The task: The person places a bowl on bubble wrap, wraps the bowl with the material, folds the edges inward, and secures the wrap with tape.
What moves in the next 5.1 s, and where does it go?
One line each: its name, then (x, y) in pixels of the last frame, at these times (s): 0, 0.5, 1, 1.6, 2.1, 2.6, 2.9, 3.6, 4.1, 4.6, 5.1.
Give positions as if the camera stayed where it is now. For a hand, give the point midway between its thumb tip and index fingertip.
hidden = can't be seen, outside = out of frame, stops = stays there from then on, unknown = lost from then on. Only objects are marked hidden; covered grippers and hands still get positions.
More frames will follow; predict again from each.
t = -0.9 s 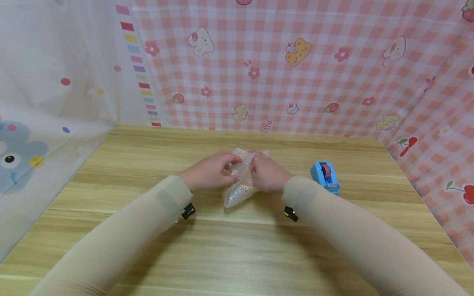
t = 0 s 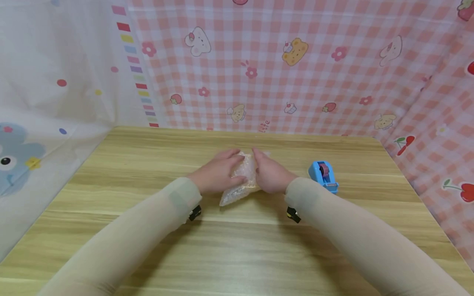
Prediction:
clear bubble wrap around a bowl: (245, 176) (247, 175) (250, 175) (253, 174) (255, 173) (255, 172) (256, 172) hidden hidden hidden hidden
left hand: (244, 166) (248, 165) (254, 168) unknown
right hand: (253, 158) (254, 159) (255, 160) (257, 161) (259, 164) (258, 164) (258, 164) (284, 151) (321, 158) (327, 174) (325, 181)

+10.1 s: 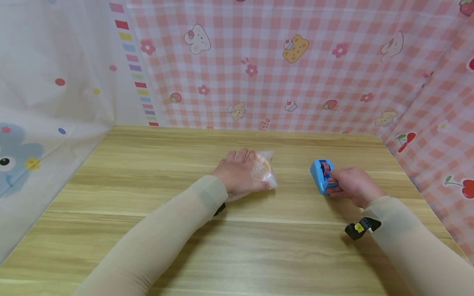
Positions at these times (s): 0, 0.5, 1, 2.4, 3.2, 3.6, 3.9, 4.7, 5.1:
right hand: (327, 177) (327, 178) (324, 180) (328, 191) stops

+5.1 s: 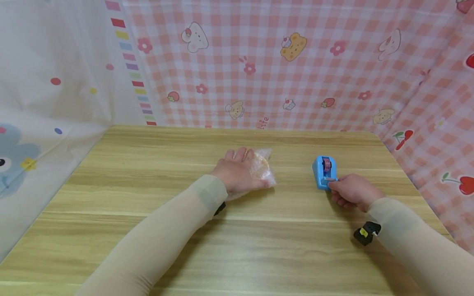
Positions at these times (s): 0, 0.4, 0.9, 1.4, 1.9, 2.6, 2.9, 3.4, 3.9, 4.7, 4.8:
strip of clear tape: hidden hidden hidden hidden hidden hidden hidden (329, 183) (331, 186) (338, 186) (337, 184)
right hand: (325, 190) (325, 190) (326, 190) (326, 191) (326, 190) (326, 191) (326, 191) (325, 193) (330, 194) (336, 189) (335, 187)

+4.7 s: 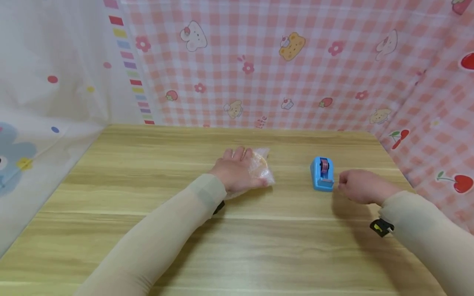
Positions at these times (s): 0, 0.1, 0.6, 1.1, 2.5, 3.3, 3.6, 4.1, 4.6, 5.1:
strip of clear tape: (335, 185) (335, 183) (313, 173) (295, 171) (261, 158) (254, 160) (254, 161) stops
right hand: (334, 188) (332, 186) (315, 177) (299, 172) (264, 165) (256, 165) stops

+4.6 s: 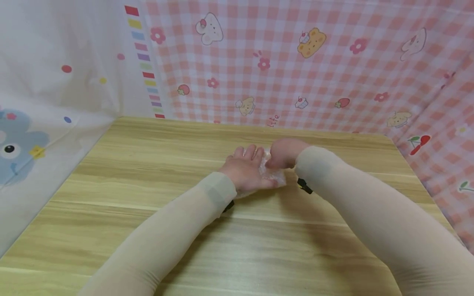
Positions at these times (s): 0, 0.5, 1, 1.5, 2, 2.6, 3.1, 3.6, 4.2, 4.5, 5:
right hand: (269, 167) (270, 167) (272, 168) (275, 167) (278, 167) (283, 164) (285, 165) (285, 163) (284, 153) unknown

